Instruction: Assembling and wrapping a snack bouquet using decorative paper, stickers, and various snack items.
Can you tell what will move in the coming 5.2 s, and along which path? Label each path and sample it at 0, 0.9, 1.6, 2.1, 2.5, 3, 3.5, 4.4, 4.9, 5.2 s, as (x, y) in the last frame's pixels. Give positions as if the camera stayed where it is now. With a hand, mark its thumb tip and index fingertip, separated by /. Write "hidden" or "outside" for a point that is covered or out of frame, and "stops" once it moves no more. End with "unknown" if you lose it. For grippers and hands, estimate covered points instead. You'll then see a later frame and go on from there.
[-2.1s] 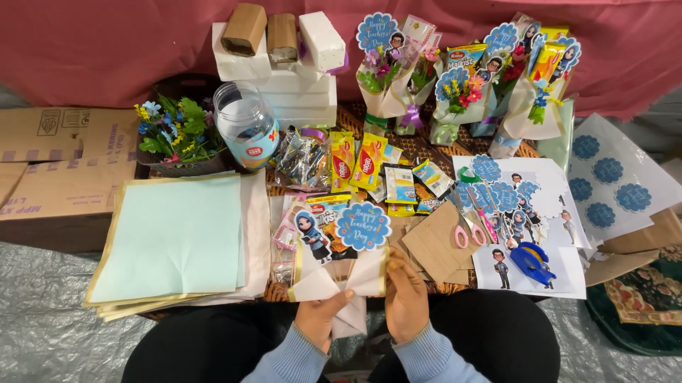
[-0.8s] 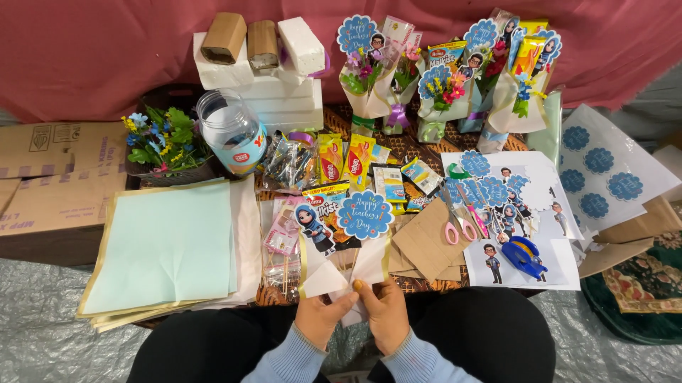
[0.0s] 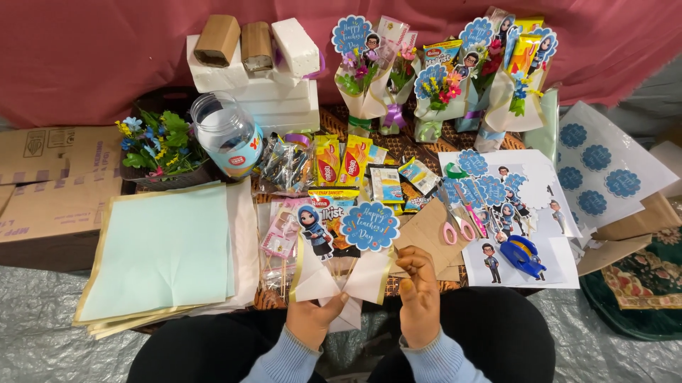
snack bouquet in white paper with blue topper: (343, 255) (301, 218) (516, 181) (542, 185) (548, 201) (555, 200) (552, 205) (551, 204) (506, 184) (470, 203)
blue tape dispenser: (522, 255) (522, 255) (503, 245) hidden hidden hidden hidden hidden (566, 219) (566, 219)
left hand: (343, 300)/(335, 283) (310, 252)/(300, 257) (515, 215)/(489, 196) (536, 219)/(515, 205) (539, 232)/(519, 215) (542, 230)/(527, 212) (541, 234)/(524, 219) (540, 234)/(521, 219) (512, 225)/(499, 210) (469, 251)/(459, 242)
right hand: (404, 278)/(397, 262) (477, 243)/(470, 236) (513, 244)/(509, 247) (515, 251)/(511, 251) (512, 253)/(514, 250) (517, 251)/(520, 245) (531, 258)/(530, 257) (521, 268)/(520, 270) (605, 265)/(597, 242) (495, 248)/(538, 220)

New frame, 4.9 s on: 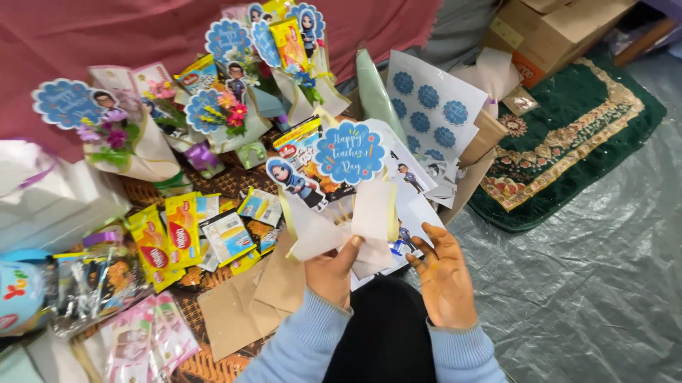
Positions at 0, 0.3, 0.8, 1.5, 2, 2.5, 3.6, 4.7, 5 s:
snack bouquet in white paper with blue topper: (336, 197) (295, 255) (218, 277) (148, 337) outside outside outside outside outside
left hand: (356, 243)/(342, 225) (318, 304)/(308, 293) (262, 338)/(249, 307) (226, 354)/(221, 342) outside/(116, 346) outside/(103, 351) outside/(100, 366) outside/(162, 356) outside/(159, 354)
right hand: (441, 264)/(433, 227) (328, 311)/(366, 245) (277, 329)/(308, 243) (213, 375)/(237, 268) (242, 374)/(237, 368) outside/(175, 373) outside/(154, 380) outside outside

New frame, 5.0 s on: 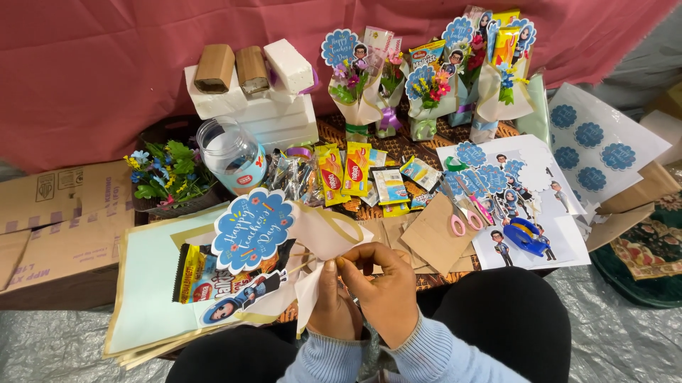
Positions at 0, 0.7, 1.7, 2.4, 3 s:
snack bouquet in white paper with blue topper: (272, 263) (279, 263) (258, 255) (338, 220) (362, 224)
left hand: (327, 270)/(332, 254) (341, 270)/(343, 256) (319, 268)/(301, 240) (370, 260)/(364, 220) (371, 265)/(367, 267)
right hand: (342, 266)/(347, 263) (347, 262)/(353, 258) (349, 282)/(362, 273) (380, 280)/(392, 219) (377, 271)/(394, 231)

